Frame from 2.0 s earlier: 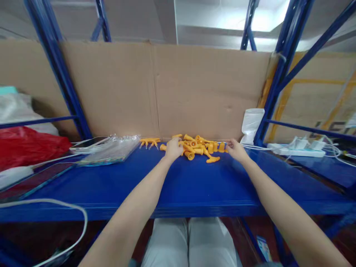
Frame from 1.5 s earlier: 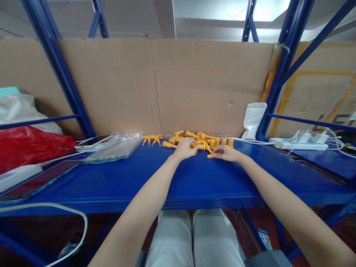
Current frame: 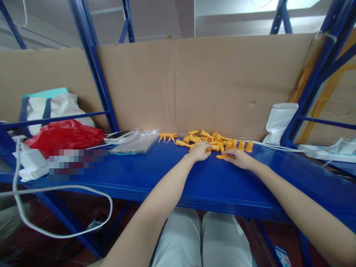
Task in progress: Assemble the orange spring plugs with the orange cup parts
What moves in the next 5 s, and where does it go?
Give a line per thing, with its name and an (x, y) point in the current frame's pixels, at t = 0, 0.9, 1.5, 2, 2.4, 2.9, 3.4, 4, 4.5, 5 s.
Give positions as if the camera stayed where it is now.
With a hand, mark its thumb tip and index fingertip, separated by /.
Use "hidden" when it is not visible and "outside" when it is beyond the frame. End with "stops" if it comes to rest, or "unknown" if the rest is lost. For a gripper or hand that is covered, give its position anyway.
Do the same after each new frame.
orange cup part: hidden hidden hidden (213, 147) (213, 132) (223, 135) (224, 139) (220, 138) (221, 142) (218, 140)
orange T-shaped spring plug: (222, 156) (222, 157) (222, 157) (224, 149) (211, 145) (206, 136) (206, 137) (204, 136) stops
left hand: (208, 152)/(212, 149) (208, 152)/(212, 148) (206, 150)/(209, 147) (208, 149)/(210, 146) (210, 138)/(210, 144) (207, 135)/(208, 137) (207, 135)/(208, 137) (204, 133)/(205, 136) (203, 134)/(204, 138) (202, 133)/(204, 139)
right hand: (221, 157)/(218, 156) (221, 158)/(217, 155) (220, 158)/(217, 156) (219, 150)/(217, 148) (209, 141)/(206, 140) (222, 133)/(222, 136) (226, 131)/(227, 140) (221, 133)/(225, 138) (219, 144)/(221, 141) (220, 142)/(214, 139)

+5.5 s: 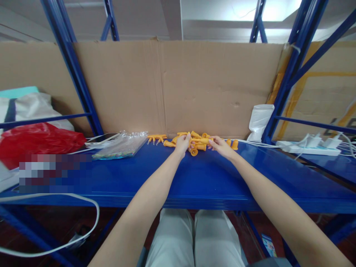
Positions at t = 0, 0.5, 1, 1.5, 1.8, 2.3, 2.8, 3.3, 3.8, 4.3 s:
orange cup part: (206, 141) (209, 141) (208, 142) (208, 143) (209, 143) (208, 145) (222, 138) (231, 147) (227, 147) (223, 146)
right hand: (207, 139)/(207, 140) (206, 144)/(210, 139) (204, 142)/(208, 140) (207, 146)/(208, 141) (210, 147)/(207, 142) (206, 148)/(203, 143) (220, 140)/(220, 136) (227, 148)/(230, 147) (221, 150)/(225, 150) (221, 150)/(224, 151)

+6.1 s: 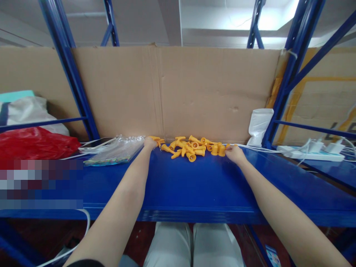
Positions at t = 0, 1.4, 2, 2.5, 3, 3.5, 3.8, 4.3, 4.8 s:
orange cup part: (166, 148) (166, 148) (166, 148) (165, 147) (184, 146) (206, 144) (207, 148) (208, 147) (205, 148)
orange T-shaped spring plug: (176, 154) (176, 154) (177, 152) (178, 151) (171, 132) (188, 135) (189, 140) (188, 143) (186, 145)
right hand: (226, 152)/(223, 151) (226, 151)/(222, 151) (226, 151)/(222, 152) (225, 147)/(221, 147) (221, 147)/(217, 148) (201, 147)/(200, 142) (203, 151)/(202, 146) (206, 150)/(204, 144) (207, 143)/(205, 147)

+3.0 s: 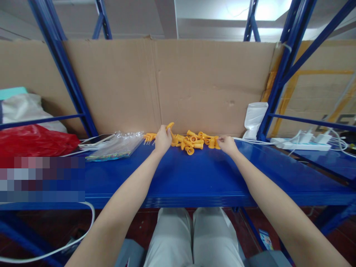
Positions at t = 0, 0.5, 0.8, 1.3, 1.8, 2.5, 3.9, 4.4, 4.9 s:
orange cup part: (182, 140) (203, 138) stops
orange T-shaped spring plug: (169, 127) (186, 130) (187, 135) (186, 137) stops
left hand: (169, 129)/(170, 129) (185, 131)/(185, 132) (187, 137)/(186, 139) (189, 139)/(187, 141) (186, 140)/(185, 139) stops
right hand: (218, 140)/(214, 142) (198, 141)/(197, 136) (200, 145)/(200, 140) (204, 143)/(201, 138) (204, 137)/(202, 141) (202, 142)/(203, 138) (204, 138)/(204, 136) stops

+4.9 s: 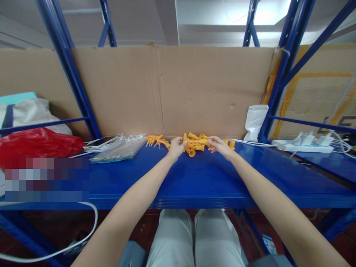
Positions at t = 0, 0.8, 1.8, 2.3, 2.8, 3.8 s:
orange cup part: (204, 142) (209, 143) (226, 138) hidden hidden (227, 147)
right hand: (207, 140)/(206, 139) (209, 148)/(208, 142) (221, 142)/(222, 141) unknown

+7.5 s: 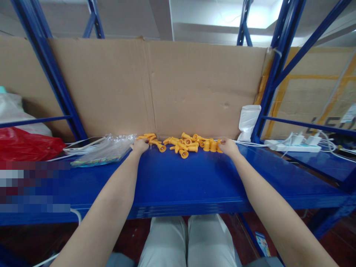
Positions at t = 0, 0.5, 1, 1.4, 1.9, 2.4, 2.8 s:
orange plug and cup assembly: (159, 145) (160, 146) (162, 140) (165, 132) (191, 149) (194, 146) (195, 147)
right hand: (220, 145)/(218, 143) (220, 145)/(219, 142) (219, 145)/(217, 142) (206, 144)/(204, 141) (191, 152)/(190, 149) (199, 150)/(198, 147) (200, 150)/(198, 147)

